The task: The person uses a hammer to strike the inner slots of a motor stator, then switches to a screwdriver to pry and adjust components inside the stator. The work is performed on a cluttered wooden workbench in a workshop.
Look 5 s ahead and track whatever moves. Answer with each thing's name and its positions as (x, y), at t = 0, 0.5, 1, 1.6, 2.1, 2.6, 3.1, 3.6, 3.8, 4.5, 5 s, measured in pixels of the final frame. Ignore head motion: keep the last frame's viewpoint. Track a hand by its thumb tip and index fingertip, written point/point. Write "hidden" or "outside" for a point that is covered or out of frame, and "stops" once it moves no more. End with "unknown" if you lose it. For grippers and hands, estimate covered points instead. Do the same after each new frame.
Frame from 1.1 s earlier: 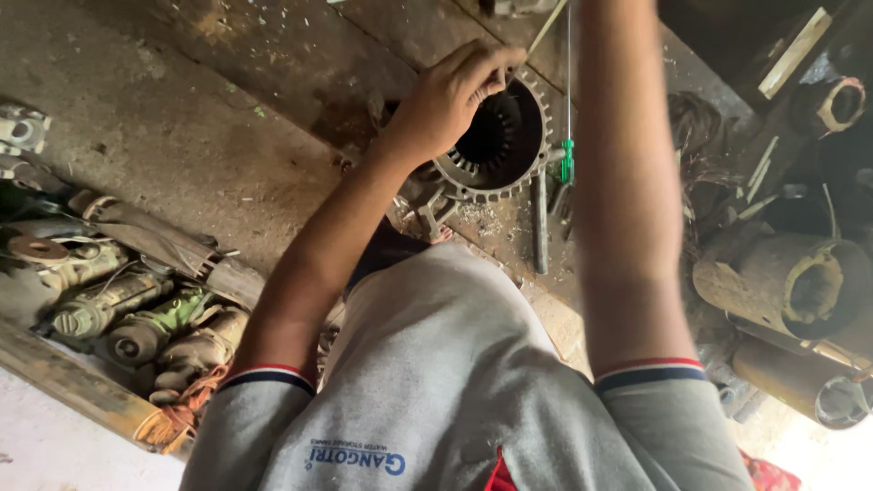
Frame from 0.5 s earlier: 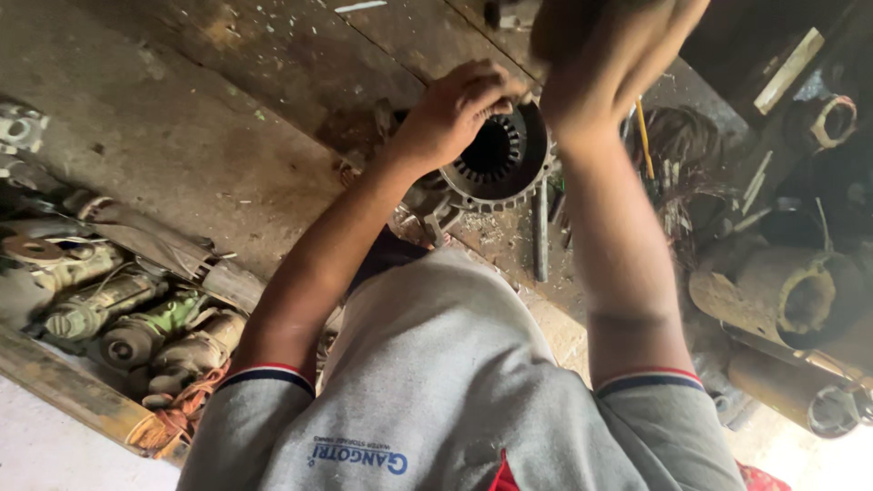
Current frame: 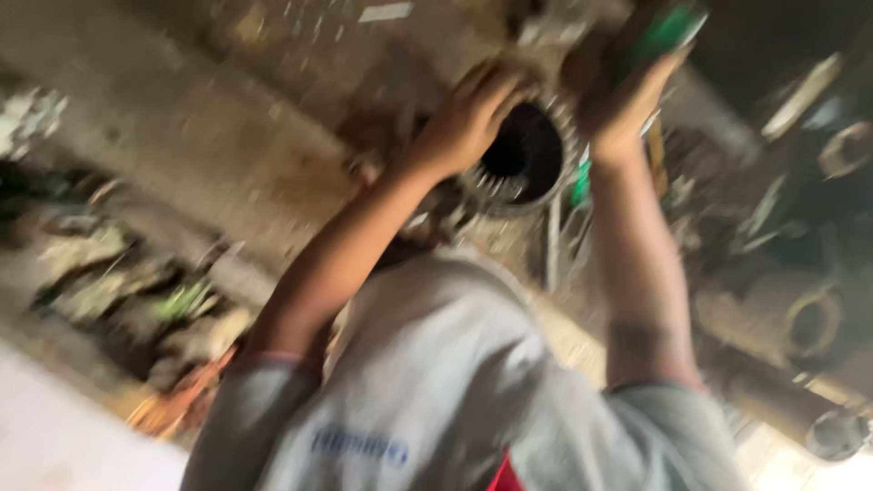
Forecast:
long green-handled screwdriver: (655, 38) (649, 97) (675, 101) (665, 118) (664, 112) (628, 99) (629, 87) (616, 95) (611, 88) (683, 36) (613, 34)
finned metal motor stator: (511, 153) (497, 152) (495, 146) (497, 145) (495, 156) (500, 169) (496, 170) (500, 164) (500, 159) (505, 162) (504, 151)
left hand: (509, 90)/(530, 76) (518, 110)/(524, 96) (508, 105)/(532, 100) (508, 108)/(537, 104) (516, 122)/(530, 113) (520, 122)/(529, 109) (518, 126)/(526, 114) (517, 124)/(523, 111) (517, 121)/(524, 110) (521, 109)/(525, 102) (515, 108)/(521, 97)
right hand: (667, 49)/(591, 47) (855, 122)/(751, 66) outside/(800, 59) outside/(817, 79) outside/(766, 101) (860, 92)/(702, 103) (801, 84)/(781, 41) (824, 108)/(791, 59) (814, 108)/(773, 59) (736, 4)/outside (676, 14)/(602, 12)

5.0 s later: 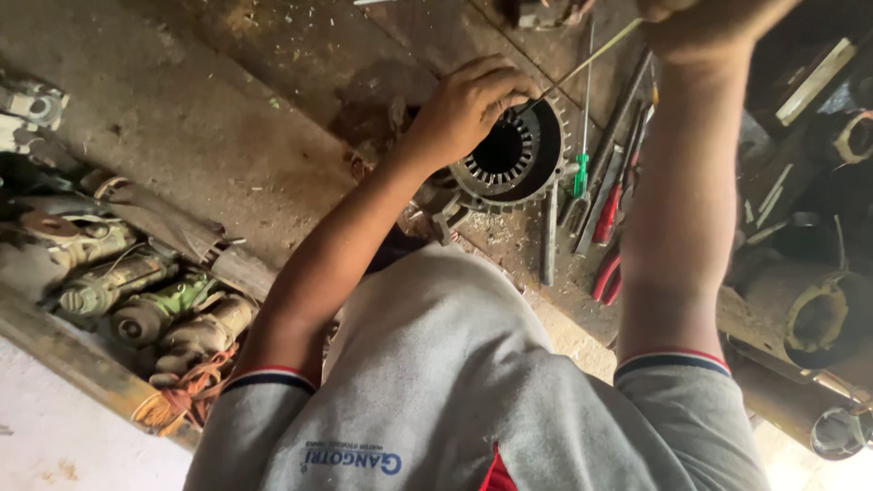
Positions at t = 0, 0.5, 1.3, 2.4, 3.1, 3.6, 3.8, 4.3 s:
long green-handled screwdriver: (621, 34) (596, 54) (566, 85) (562, 149) (547, 159) (646, 200) (652, 203) (816, 308)
finned metal motor stator: (503, 150) (507, 143) (504, 152) (490, 135) (489, 139) (487, 140) (488, 146) (483, 159)
left hand: (519, 107)/(525, 95) (523, 82)/(526, 66) (493, 119)/(466, 75) (451, 39)/outside (505, 81)/(515, 75) (504, 82)/(508, 71) (503, 82)/(506, 72) (512, 114)/(507, 109)
right hand: (685, 16)/(611, 11) (669, 31)/(587, 55) (622, 70)/(550, 99) (594, 177)/(554, 151) (564, 175)/(533, 163) (815, 281)/(803, 228) (829, 249)/(847, 196) (820, 328)/(856, 319)

